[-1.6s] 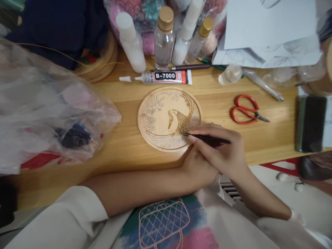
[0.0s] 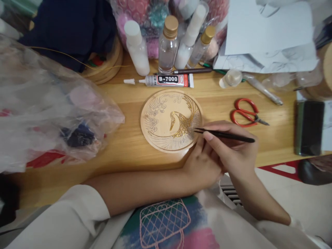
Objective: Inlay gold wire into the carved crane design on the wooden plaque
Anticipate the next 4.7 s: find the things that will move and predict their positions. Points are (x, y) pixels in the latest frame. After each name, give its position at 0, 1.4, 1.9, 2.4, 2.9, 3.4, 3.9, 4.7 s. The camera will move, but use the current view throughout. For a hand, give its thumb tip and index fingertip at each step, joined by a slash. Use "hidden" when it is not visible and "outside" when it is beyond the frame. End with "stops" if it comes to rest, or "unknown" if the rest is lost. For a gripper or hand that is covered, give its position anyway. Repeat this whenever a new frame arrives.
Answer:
black tweezers: (224, 135) (206, 154) (203, 153) (202, 152) (202, 152) (203, 152) (204, 152) (206, 151)
left hand: (224, 164)/(226, 146) (178, 153)/(180, 135) (176, 152)/(181, 135) (178, 153)/(181, 135) (179, 154)/(181, 135) stops
right hand: (203, 134)/(203, 131) (191, 147)/(192, 141) (190, 147)/(189, 140) (190, 146)/(188, 139) (189, 146)/(187, 140) (190, 146)/(187, 140) stops

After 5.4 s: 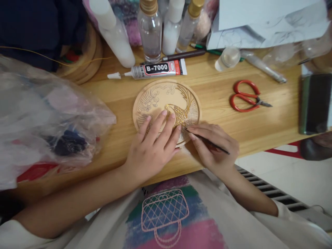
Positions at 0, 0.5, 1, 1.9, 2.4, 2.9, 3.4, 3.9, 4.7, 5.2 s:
black tweezers: (207, 141) (206, 140) (206, 140) (205, 140) (207, 142) (205, 141) (205, 142) (206, 142) (208, 140) (213, 136)
right hand: (190, 137)/(186, 132) (191, 136)/(186, 133) (190, 137)/(185, 134) (190, 136)/(184, 132) (191, 138)/(188, 135) (190, 138)/(185, 134) (189, 138)/(186, 135) (189, 138)/(186, 134) (192, 137)/(190, 132) (195, 133)/(194, 128)

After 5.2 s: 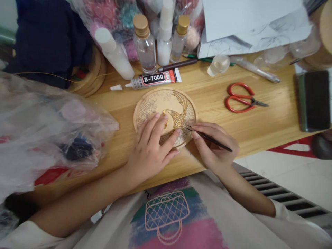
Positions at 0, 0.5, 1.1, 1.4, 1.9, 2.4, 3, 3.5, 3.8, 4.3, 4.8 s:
black tweezers: (209, 138) (209, 136) (209, 135) (209, 136) (209, 135) (209, 135) (209, 134) (209, 134) (209, 134) (211, 132) (212, 129)
left hand: (177, 149)/(179, 132) (174, 148)/(176, 128) (177, 152)/(179, 131) (177, 151)/(180, 131) (177, 150)/(178, 131) (176, 149)/(177, 128) (176, 149)/(180, 132) (175, 148)/(177, 129) (176, 150)/(178, 133) (162, 133)/(161, 137) (162, 133)/(163, 134)
right hand: (193, 135)/(191, 130) (194, 133)/(191, 129) (193, 133)/(191, 128) (193, 133)/(191, 128) (193, 134)/(191, 128) (193, 133)/(191, 127) (193, 133)/(191, 127) (193, 132)/(191, 127) (193, 132)/(192, 128) (195, 129)/(193, 126) (197, 126)/(195, 124)

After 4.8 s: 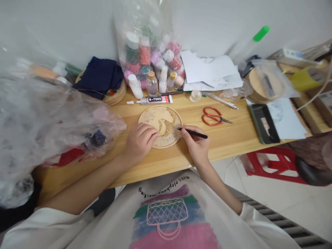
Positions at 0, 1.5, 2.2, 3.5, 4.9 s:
black tweezers: (192, 133) (192, 133) (205, 128) (190, 119) hidden
long thin gold wire: (93, 91) (93, 91) (93, 91) (93, 91) (111, 89)
left hand: (157, 133)/(158, 135) (148, 120)/(146, 126) (131, 101)/(132, 101) (151, 120)/(157, 114) (154, 119)/(155, 113)
right hand: (182, 130)/(181, 129) (182, 131)/(181, 130) (194, 126)/(193, 124) (188, 130)/(183, 120) (145, 97)/(142, 103)

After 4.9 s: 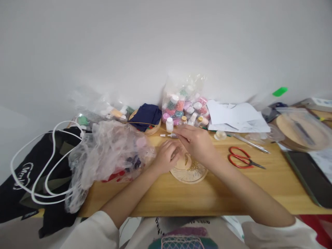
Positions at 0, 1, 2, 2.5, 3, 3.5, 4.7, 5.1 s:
long thin gold wire: (153, 125) (203, 160) (257, 184) (278, 191) (251, 185) (231, 180) (203, 169) (208, 168)
left hand: (181, 152)/(183, 147) (169, 145)/(181, 152) (170, 145)/(180, 156) (169, 145)/(179, 156) (179, 154)/(184, 158) (180, 151)/(185, 158) (183, 155)/(184, 159) (183, 155)/(183, 160)
right hand: (178, 134)/(175, 138) (238, 180)/(228, 177) (259, 187)/(262, 187) (282, 193)/(274, 192) unknown

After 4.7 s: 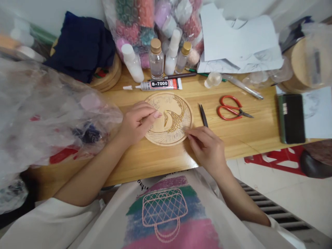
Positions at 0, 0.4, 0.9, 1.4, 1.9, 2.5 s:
long thin gold wire: (186, 130) (192, 128) (237, 137) (236, 141) (231, 141) (228, 139)
left hand: (159, 114)/(161, 120) (159, 115)/(160, 121) (150, 107)/(160, 98) (151, 110)/(160, 101) (150, 109)/(160, 101) (148, 110)/(160, 102)

